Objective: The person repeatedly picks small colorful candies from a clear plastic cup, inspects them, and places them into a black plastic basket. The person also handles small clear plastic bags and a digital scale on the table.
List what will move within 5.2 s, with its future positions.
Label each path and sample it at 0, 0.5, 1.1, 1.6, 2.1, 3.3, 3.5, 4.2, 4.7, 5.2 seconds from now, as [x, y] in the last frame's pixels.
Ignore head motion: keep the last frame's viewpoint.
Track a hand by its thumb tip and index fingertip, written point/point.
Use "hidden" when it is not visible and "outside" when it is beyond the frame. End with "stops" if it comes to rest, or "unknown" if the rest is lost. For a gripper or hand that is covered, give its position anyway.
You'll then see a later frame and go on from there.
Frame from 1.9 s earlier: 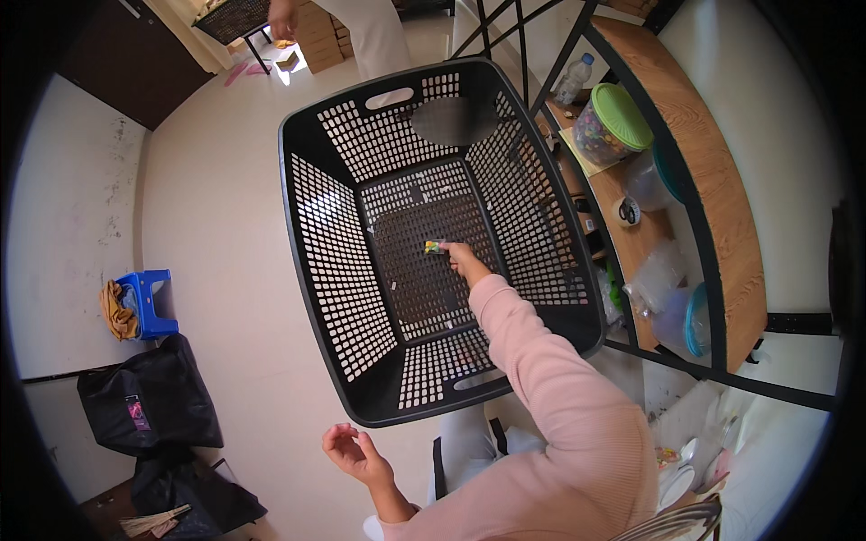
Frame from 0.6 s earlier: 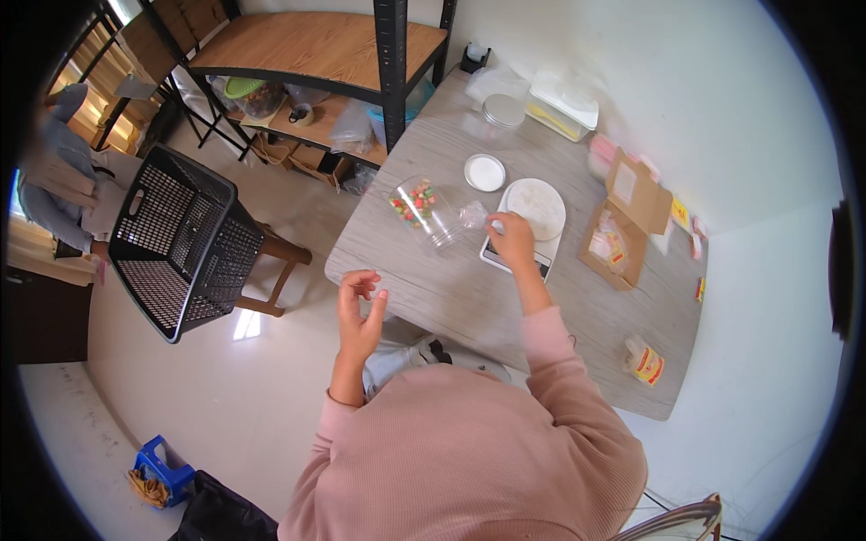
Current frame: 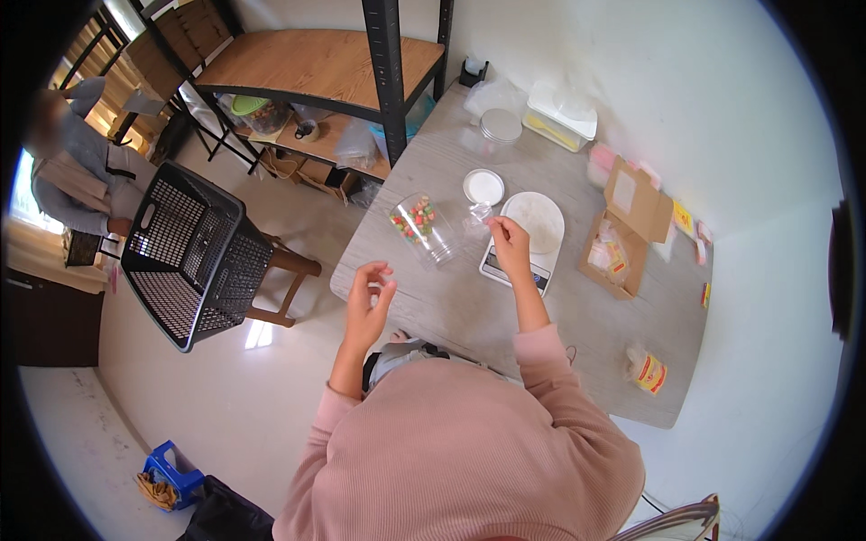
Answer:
small clear plastic bag: [480, 215] [411, 246] [401, 239] [406, 232] [409, 232] [414, 242] [415, 242] [417, 246] [407, 255] [412, 253]
left hand: [393, 283]/[388, 265] [402, 242]/[404, 245] [410, 243]/[398, 221] [413, 244]/[399, 212] [422, 246]/[401, 213] [402, 244]/[383, 217] [407, 243]/[386, 218] [407, 252]/[391, 224] [414, 265]/[405, 241] [416, 265]/[406, 241]
right hand: [486, 223]/[482, 224] [423, 256]/[423, 254] [423, 237]/[418, 236] [428, 241]/[429, 240] [422, 226]/[419, 230] [423, 229]/[419, 229] [423, 230]/[420, 230] [427, 240]/[424, 242] [415, 256]/[419, 253] [424, 256]/[423, 252]

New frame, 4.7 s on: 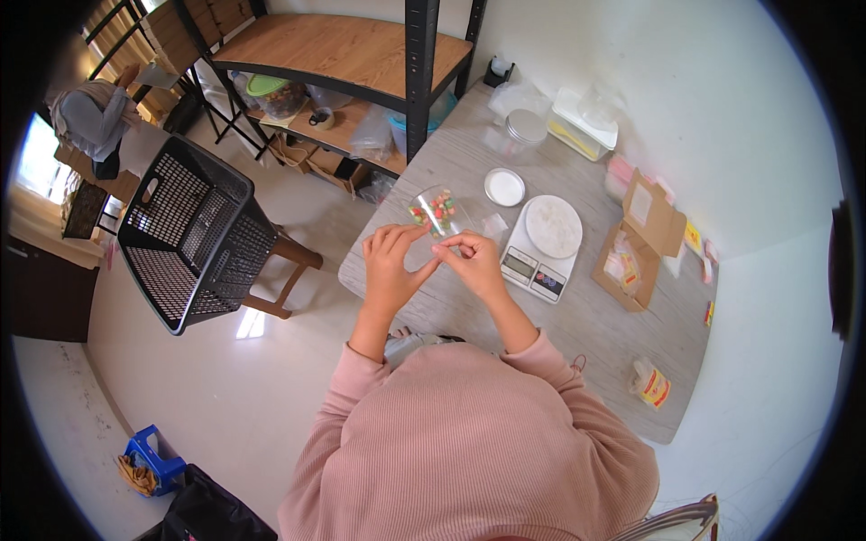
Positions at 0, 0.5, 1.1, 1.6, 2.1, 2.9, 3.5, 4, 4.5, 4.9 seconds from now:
small clear plastic bag: [428, 248] [433, 246] [435, 247] [431, 245] [432, 245] [426, 242] [436, 247] [435, 252] [450, 257] [440, 252]
small green candies: hidden hidden hidden hidden hidden hidden hidden [486, 225] [473, 238] hidden
left hand: [434, 258]/[427, 231] [436, 259]/[428, 232] [428, 247]/[428, 242] [424, 244]/[424, 241] [426, 250]/[426, 245] [422, 235]/[421, 233] [441, 262]/[440, 238] [453, 261]/[446, 239] [472, 264]/[463, 243] [460, 257]/[450, 231]
right hand: [435, 249]/[439, 246] [444, 250]/[444, 246] [445, 250]/[439, 250] [440, 243]/[440, 249] [440, 247]/[432, 250] [438, 236]/[433, 242] [445, 245]/[449, 245] [480, 220]/[466, 213] [485, 239]/[458, 225] [490, 244]/[477, 225]

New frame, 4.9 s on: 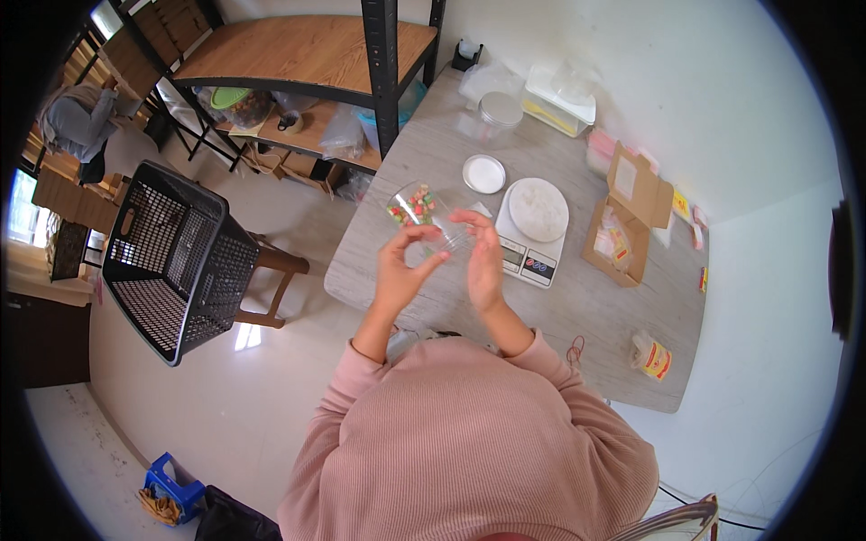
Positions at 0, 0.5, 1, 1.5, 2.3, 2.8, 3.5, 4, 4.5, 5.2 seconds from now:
small clear plastic bag: [424, 253] [395, 266] [414, 272] [412, 271] [405, 271] [411, 272] [419, 274] [422, 271] [410, 263] [398, 267]
left hand: [445, 256]/[432, 230] [411, 273]/[400, 253] [430, 281]/[425, 261] [428, 280]/[420, 258] [423, 277]/[415, 255] unknown
right hand: [474, 240]/[459, 221] [442, 254]/[430, 223] [443, 253]/[427, 223] [444, 257]/[445, 234] [433, 246]/[434, 238] [444, 256]/[445, 246] [434, 262]/[432, 252] [436, 262]/[433, 249] [453, 257]/[452, 244] [440, 252]/[442, 239]

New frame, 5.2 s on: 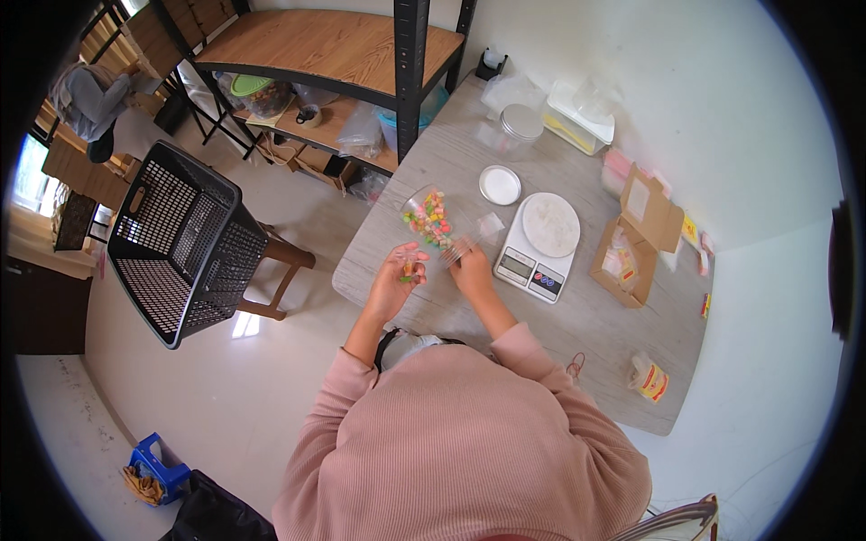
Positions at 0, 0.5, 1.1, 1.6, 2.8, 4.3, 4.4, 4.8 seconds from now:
small clear plastic bag: [409, 270] [416, 272] [425, 282] [386, 270] [166, 243] [178, 240] [178, 240] hidden
left hand: [398, 255]/[416, 244] [398, 249]/[427, 248] [403, 253]/[432, 251] [369, 263]/[393, 254] [170, 249]/[170, 244] [260, 291]/[247, 281] [273, 292]/[260, 281] [363, 313]/[354, 297]
right hand: [451, 259]/[453, 245] [452, 267]/[453, 257] [431, 287]/[423, 273] [392, 270]/[395, 261] [164, 238]/[168, 235] [300, 210]/[291, 201] [334, 207]/[326, 197] [521, 249]/[519, 237]

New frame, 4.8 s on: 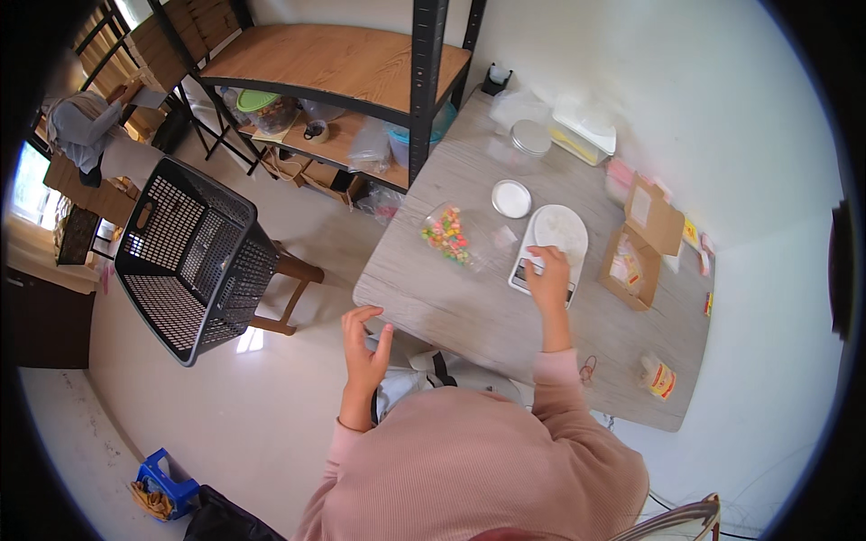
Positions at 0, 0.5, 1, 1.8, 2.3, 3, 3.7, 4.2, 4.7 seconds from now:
small clear plastic bag: [505, 238] [505, 238] [506, 244] [470, 276] [442, 303] [452, 298] [455, 301] [449, 305] [449, 306]
left hand: [388, 327]/[379, 312] [406, 331]/[398, 316] [441, 300]/[436, 282] [442, 291]/[439, 299] [447, 310]/[438, 310] [450, 306]/[443, 300] [459, 319]/[454, 294] stops
right hand: [533, 260]/[532, 249] [509, 247]/[508, 241] [508, 253]/[510, 251] [469, 280]/[470, 260] [445, 304]/[447, 285] [457, 294]/[459, 276] [458, 302]/[456, 276] [458, 305]/[452, 298] [457, 311]/[452, 311]

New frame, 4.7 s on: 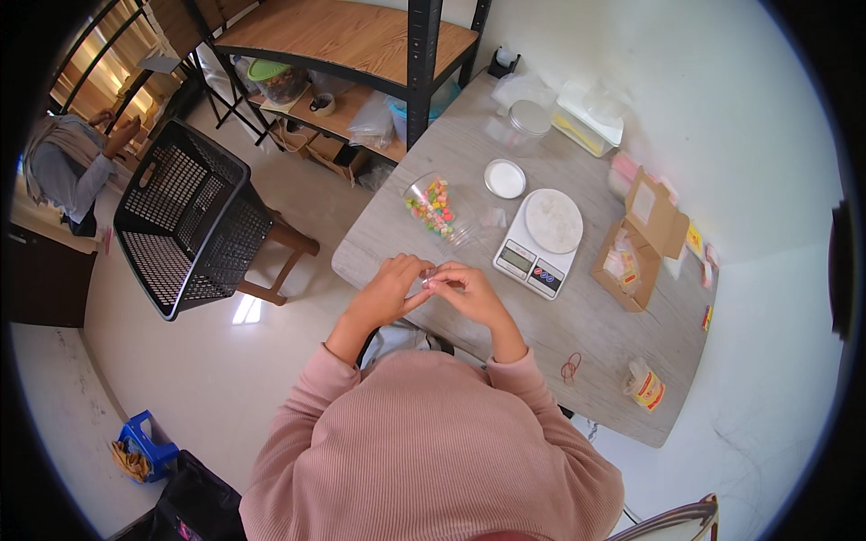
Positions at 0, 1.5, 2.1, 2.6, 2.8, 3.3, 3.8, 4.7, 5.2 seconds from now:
small clear plastic bag: [425, 279] [410, 255] [404, 260] [423, 271] [443, 268] [451, 264] [449, 270] [357, 287] [307, 303]
left hand: [429, 293]/[430, 269] [416, 263]/[418, 250] [417, 269]/[412, 248] [437, 282]/[431, 257] [454, 281]/[450, 257] [464, 271]/[462, 250] [456, 276]/[455, 256] [371, 290]/[363, 267] [318, 310]/[313, 287]
right hand: [433, 285]/[427, 285] [442, 238]/[442, 228] [443, 242]/[444, 231] [461, 256]/[462, 249] [465, 257]/[464, 248] [472, 254]/[475, 243] [470, 265]/[470, 259] [356, 289]/[356, 278] [305, 312]/[306, 301]

